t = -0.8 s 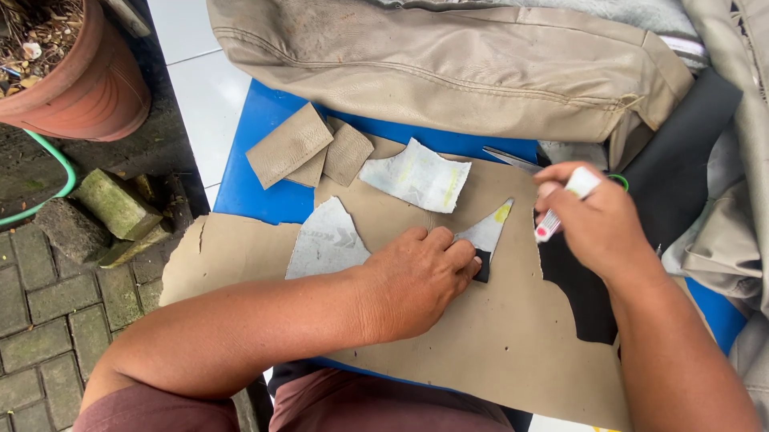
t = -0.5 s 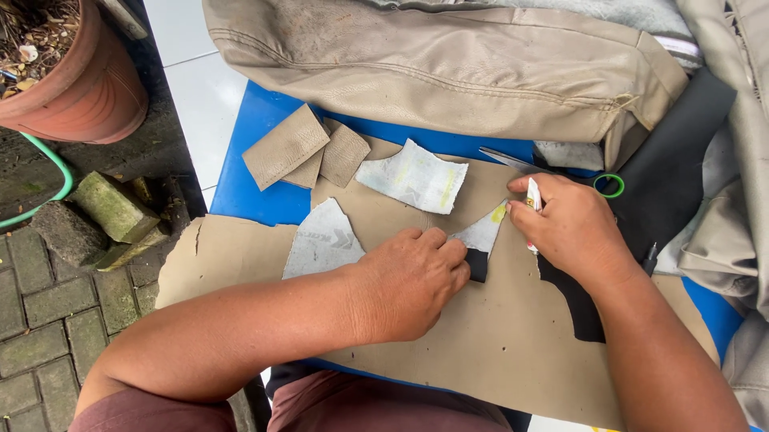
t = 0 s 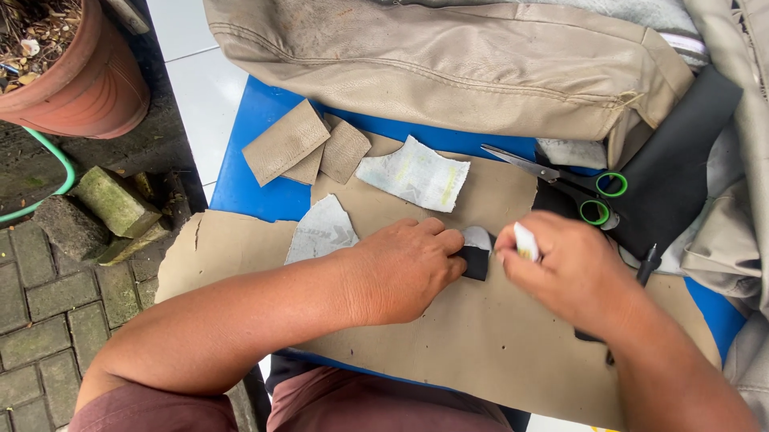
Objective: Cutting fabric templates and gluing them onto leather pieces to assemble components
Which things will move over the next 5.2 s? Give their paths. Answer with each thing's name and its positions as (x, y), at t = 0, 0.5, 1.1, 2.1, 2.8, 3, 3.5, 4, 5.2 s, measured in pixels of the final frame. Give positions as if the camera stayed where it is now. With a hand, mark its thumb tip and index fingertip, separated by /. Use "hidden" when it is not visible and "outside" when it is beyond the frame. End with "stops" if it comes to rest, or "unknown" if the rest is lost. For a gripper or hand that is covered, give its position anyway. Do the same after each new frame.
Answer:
white glue tube: (526, 242) (482, 299) (494, 301) (518, 203) stops
pointed black leather piece with white backing: (476, 254) (477, 248) (478, 248) (487, 252) (495, 254) (499, 249) (496, 240) (515, 208) (384, 161)
wide black leather piece with white backing: (415, 175) (415, 175) (415, 175) (415, 175) (415, 175) (415, 175) (415, 175) (435, 172) (504, 220)
left hand: (434, 274)/(447, 274) (437, 275)/(471, 264) (446, 275)/(471, 261) (483, 259)/(460, 268) (485, 248)/(468, 249) (484, 244)/(473, 243) (469, 229)/(478, 225) (442, 197)/(423, 195) (470, 247)/(474, 244)
right hand: (513, 256)/(503, 256) (493, 306)/(477, 279) (507, 307)/(480, 268) (522, 202)/(505, 190) (479, 268)/(483, 236) (489, 259)/(493, 252) (500, 254)/(501, 234) (539, 220)/(540, 200) (537, 199)/(530, 164)

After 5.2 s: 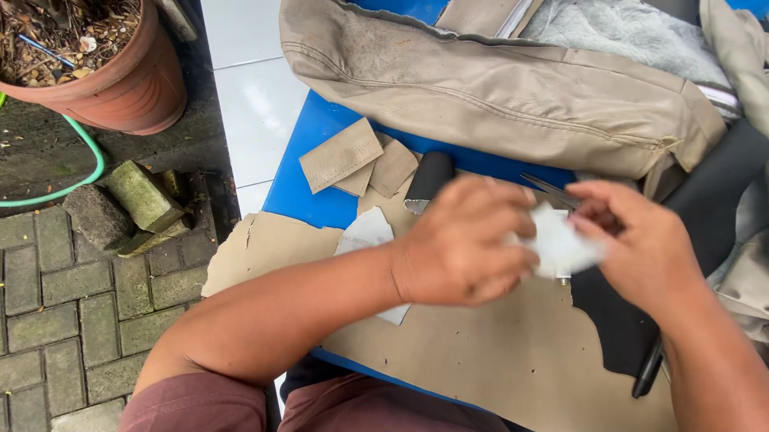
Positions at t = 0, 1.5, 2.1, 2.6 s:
white glue tube: (576, 227) (576, 227) (606, 233) (605, 229)
wide black leather piece with white backing: (553, 242) (506, 253) stops
left hand: (527, 264)/(529, 261) (489, 268)/(467, 264) stops
right hand: (576, 226)/(570, 192) (526, 272)/(545, 271) (610, 237)/(604, 224) (526, 272)/(515, 271)

